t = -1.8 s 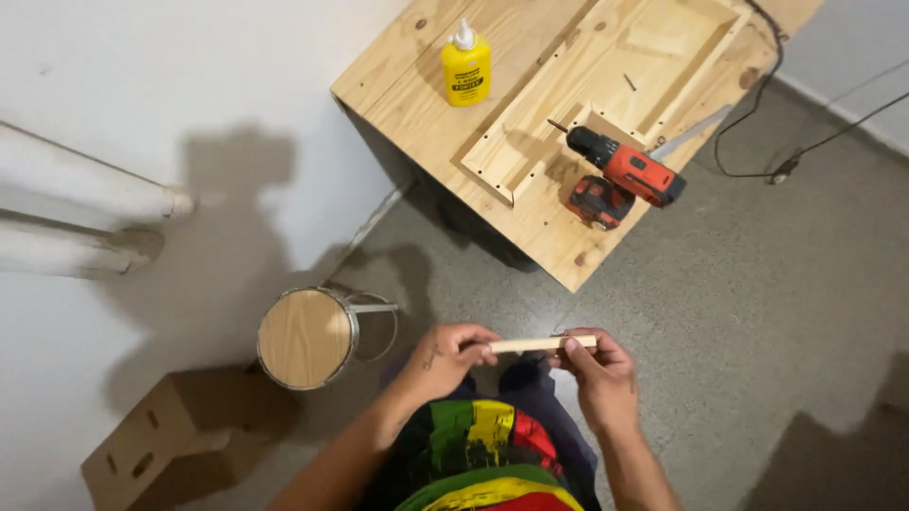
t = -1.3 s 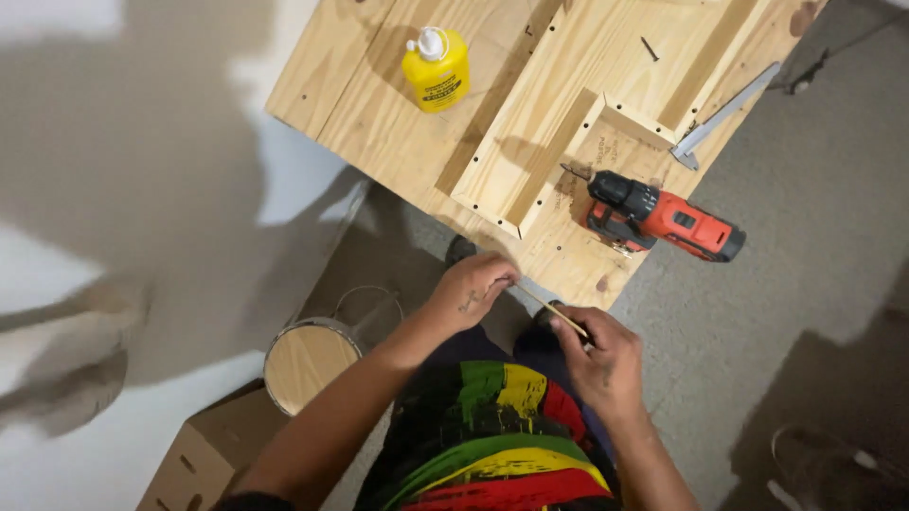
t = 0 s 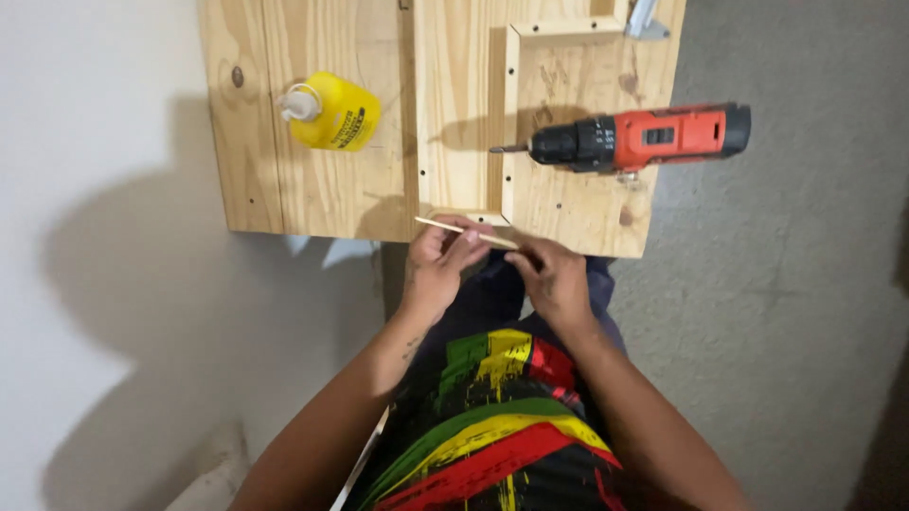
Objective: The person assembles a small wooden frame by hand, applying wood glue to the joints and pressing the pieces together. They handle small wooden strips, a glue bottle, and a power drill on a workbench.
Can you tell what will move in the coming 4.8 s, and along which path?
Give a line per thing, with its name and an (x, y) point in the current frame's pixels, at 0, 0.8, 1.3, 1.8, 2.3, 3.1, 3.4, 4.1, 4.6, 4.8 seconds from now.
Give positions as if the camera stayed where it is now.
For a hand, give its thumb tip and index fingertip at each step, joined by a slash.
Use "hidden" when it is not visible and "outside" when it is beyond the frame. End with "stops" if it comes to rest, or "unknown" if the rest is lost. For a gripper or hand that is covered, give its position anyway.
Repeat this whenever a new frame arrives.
thin wooden strip: (467, 233) (503, 233) (502, 235) (509, 236) (492, 236) (491, 231) stops
left hand: (473, 232)/(476, 222) (517, 232)/(520, 215) (518, 233)/(517, 223) (527, 233)/(521, 219) (525, 231)/(521, 224) (519, 229)/(516, 221) (520, 230)/(516, 225) (518, 234)/(517, 229) (511, 231)/(502, 230) (493, 229)/(504, 228)
right hand: (500, 253)/(512, 243) (546, 251)/(549, 243) (542, 252)/(545, 243) (527, 244)/(531, 235) (510, 230)/(517, 220) (509, 224)/(512, 224) stops

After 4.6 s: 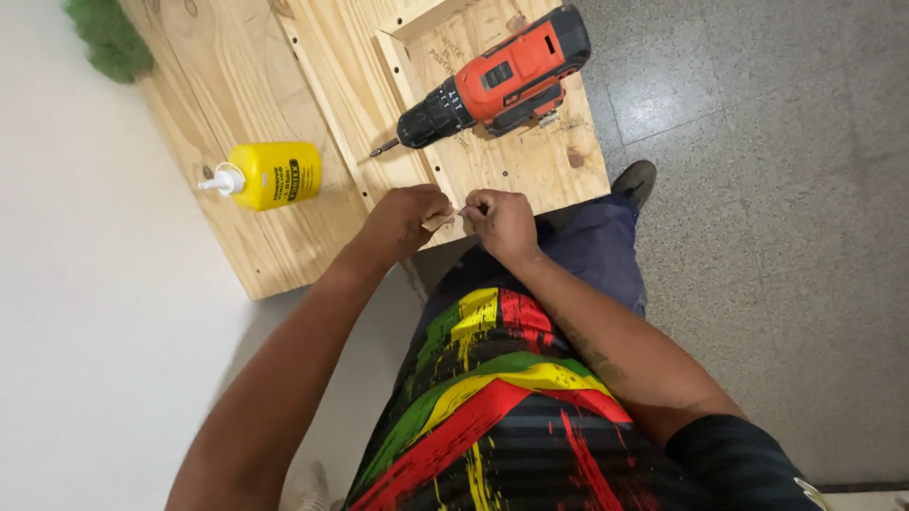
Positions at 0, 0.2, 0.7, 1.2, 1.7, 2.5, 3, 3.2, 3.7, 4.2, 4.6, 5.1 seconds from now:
thin wooden strip: (442, 220) (444, 221) (441, 218) (442, 222) (439, 222) (441, 224) (445, 206) hidden hidden hidden (446, 210) (535, 355)
left hand: (452, 217)/(446, 219) (439, 222)/(449, 217) (462, 223)/(435, 212) (454, 219)/(449, 223) (442, 230)/(446, 220) (432, 225)/(445, 219) (434, 253)/(438, 221) (461, 239)/(443, 220) (446, 207)/(436, 208) (468, 209)/(442, 209) (444, 212)/(419, 213) (488, 358)/(465, 354)
right hand: (466, 209)/(467, 209) (467, 211)/(467, 211) (444, 179)/(445, 177) (441, 187)/(444, 172) (445, 193)/(445, 176) (442, 190)/(448, 177) (444, 188)/(443, 179) (449, 187)/(444, 184) (433, 190)/(442, 174) (457, 179)/(452, 171) (462, 182)/(459, 177) (451, 191)/(456, 179)

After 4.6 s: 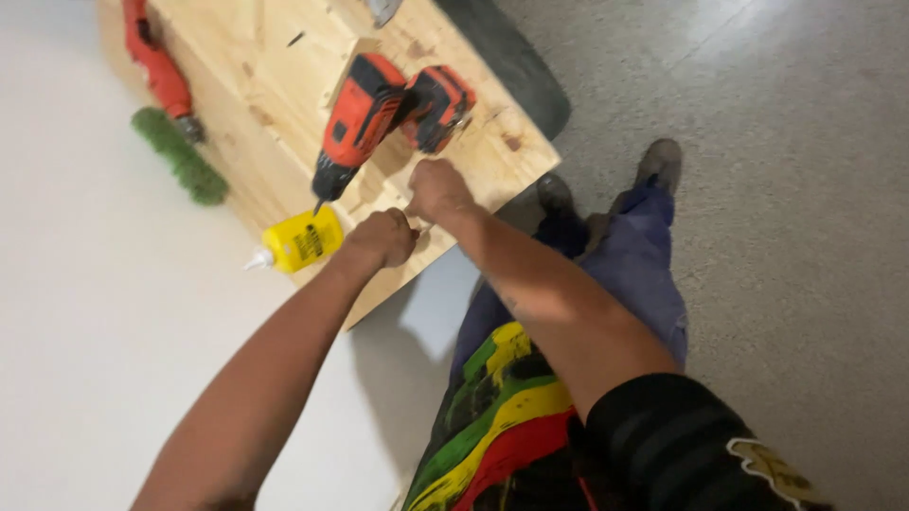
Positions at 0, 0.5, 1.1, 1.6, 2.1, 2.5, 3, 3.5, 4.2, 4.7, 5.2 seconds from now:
thin wooden strip: (416, 224) (469, 344) (346, 303) (291, 285) (310, 302) (391, 284) (382, 278) (372, 273) stops
yellow glue bottle: (301, 240) (301, 240) (301, 240) (298, 243) (376, 316) (450, 307) (432, 310) (412, 311) stops
left hand: (409, 228)/(397, 234) (415, 356)/(410, 354) (384, 399)/(394, 397) (292, 290)/(301, 275) (315, 309)/(327, 297) (396, 293)/(406, 302) (385, 286)/(384, 302) (368, 279)/(388, 270) (368, 277)/(390, 267) (373, 277)/(389, 277) (374, 275)/(385, 285)
right hand: (415, 198)/(415, 193) (411, 208)/(417, 195) (375, 258)/(368, 241) (292, 271)/(269, 246) (346, 348)/(352, 299) (404, 312)/(427, 282) (413, 302)/(433, 286) (398, 302)/(417, 283) (396, 302)/(418, 279) (392, 297)/(413, 281) (390, 295)/(410, 280)

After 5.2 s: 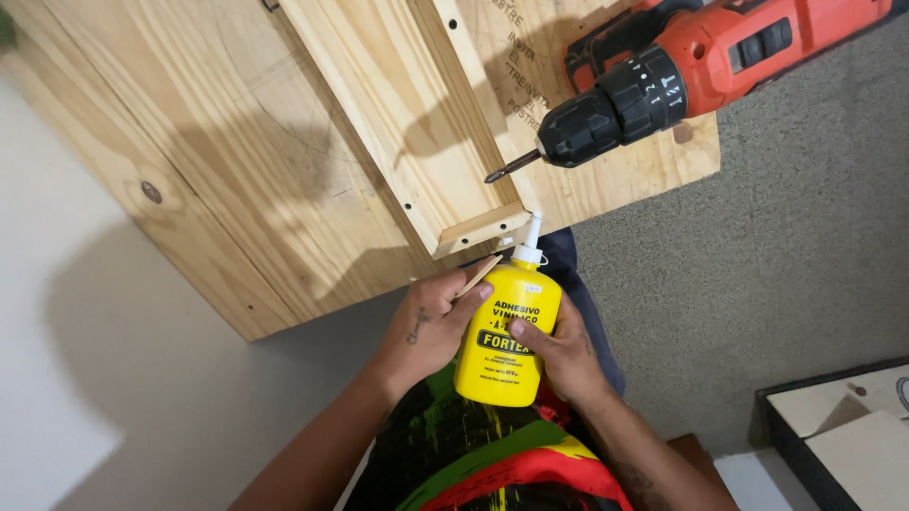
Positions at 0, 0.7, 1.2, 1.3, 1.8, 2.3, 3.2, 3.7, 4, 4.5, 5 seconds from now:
thin wooden strip: (479, 275) (478, 278) (477, 273) (477, 273) (479, 272) (479, 272) (472, 285) (217, 361) (163, 401) (416, 362) (482, 291)
yellow glue bottle: (507, 332) (507, 327) (505, 325) (506, 325) (506, 324) (506, 321) (504, 317) (293, 309) (237, 278) (243, 274) (305, 254)
left hand: (483, 288)/(490, 302) (496, 289)/(500, 303) (484, 284)/(489, 301) (487, 283)/(492, 304) (491, 280)/(492, 308) (493, 278)/(496, 304) (497, 293)/(504, 265) (255, 343)/(237, 306) (195, 389)/(196, 370) (392, 391)/(404, 352) (453, 266)/(481, 219)
right hand: (507, 321)/(511, 293) (496, 326)/(513, 285) (503, 321)/(514, 285) (503, 321)/(513, 285) (502, 321)/(514, 283) (499, 318)/(514, 281) (484, 330)/(512, 281) (304, 334)/(298, 276) (244, 305)/(224, 251) (260, 296)/(252, 257) (373, 304)/(360, 252)

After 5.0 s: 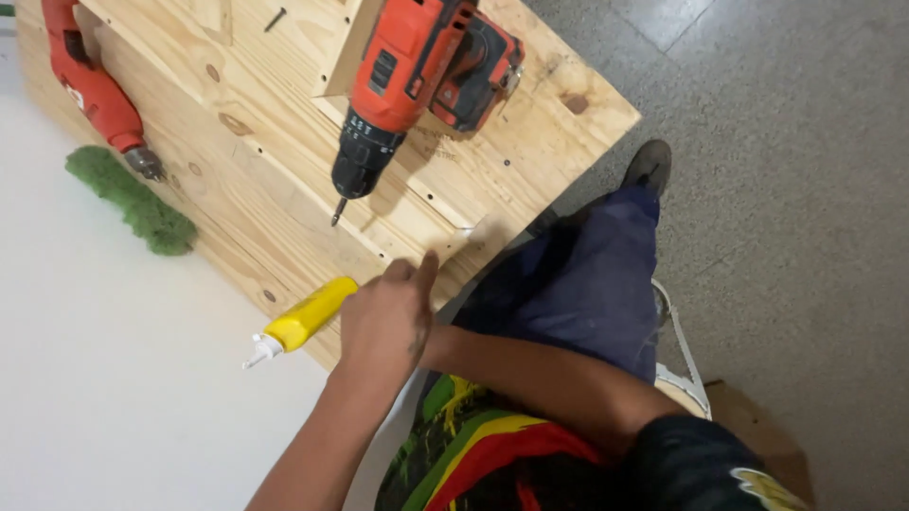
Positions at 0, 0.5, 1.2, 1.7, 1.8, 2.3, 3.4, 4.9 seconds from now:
thin wooden strip: (430, 309) (467, 240) (468, 233) (475, 232) (472, 235) (462, 241) (466, 249) (473, 244)
left hand: (396, 295)/(418, 251) (451, 288)/(435, 257) (450, 272)/(442, 263) (457, 260)/(453, 259) (456, 256)/(452, 260) (455, 249)/(442, 252) (466, 238)/(454, 241) (476, 230)/(460, 256)
right hand: (349, 339)/(334, 303) (401, 326)/(396, 305) (437, 333)/(445, 329) (463, 324)/(476, 322) (472, 292)/(477, 290) (486, 248)/(489, 212) (480, 261)/(475, 227) (496, 249)/(487, 223)

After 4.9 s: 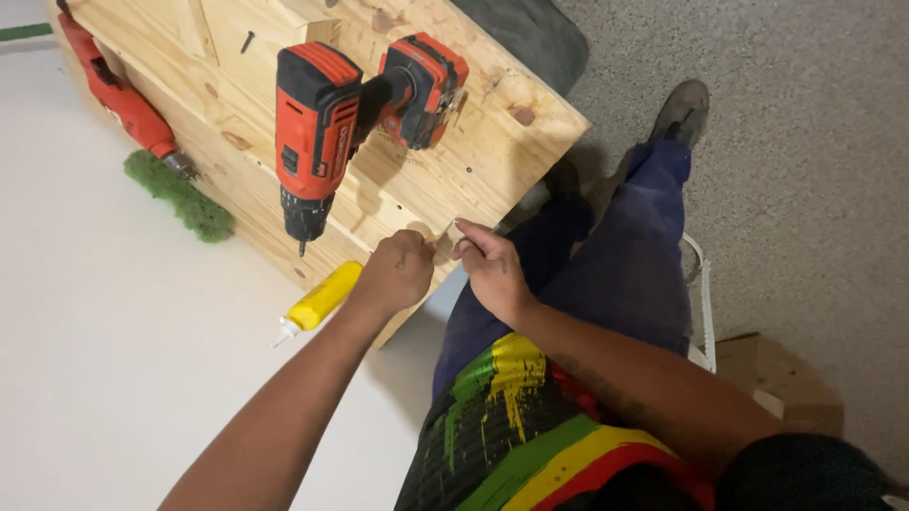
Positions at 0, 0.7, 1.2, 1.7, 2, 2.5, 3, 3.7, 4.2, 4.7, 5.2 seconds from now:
left hand: (433, 243)/(428, 261) (429, 242)/(426, 263) (426, 239)/(426, 263) (426, 233)/(428, 260) (366, 272)/(382, 288) (446, 273)/(456, 235) (417, 309)/(416, 283) (370, 294)/(375, 285) (394, 276)/(383, 268) (393, 284)/(384, 283) (415, 266)/(359, 246)
right hand: (465, 248)/(458, 223) (467, 235)/(454, 221) (461, 240)/(450, 229) (470, 244)/(454, 235) (480, 249)/(467, 240) (511, 269)/(502, 251) (481, 314)/(479, 295) (456, 285)/(441, 263) (439, 269)/(420, 243) (401, 265)/(379, 263) (421, 242)/(405, 245)

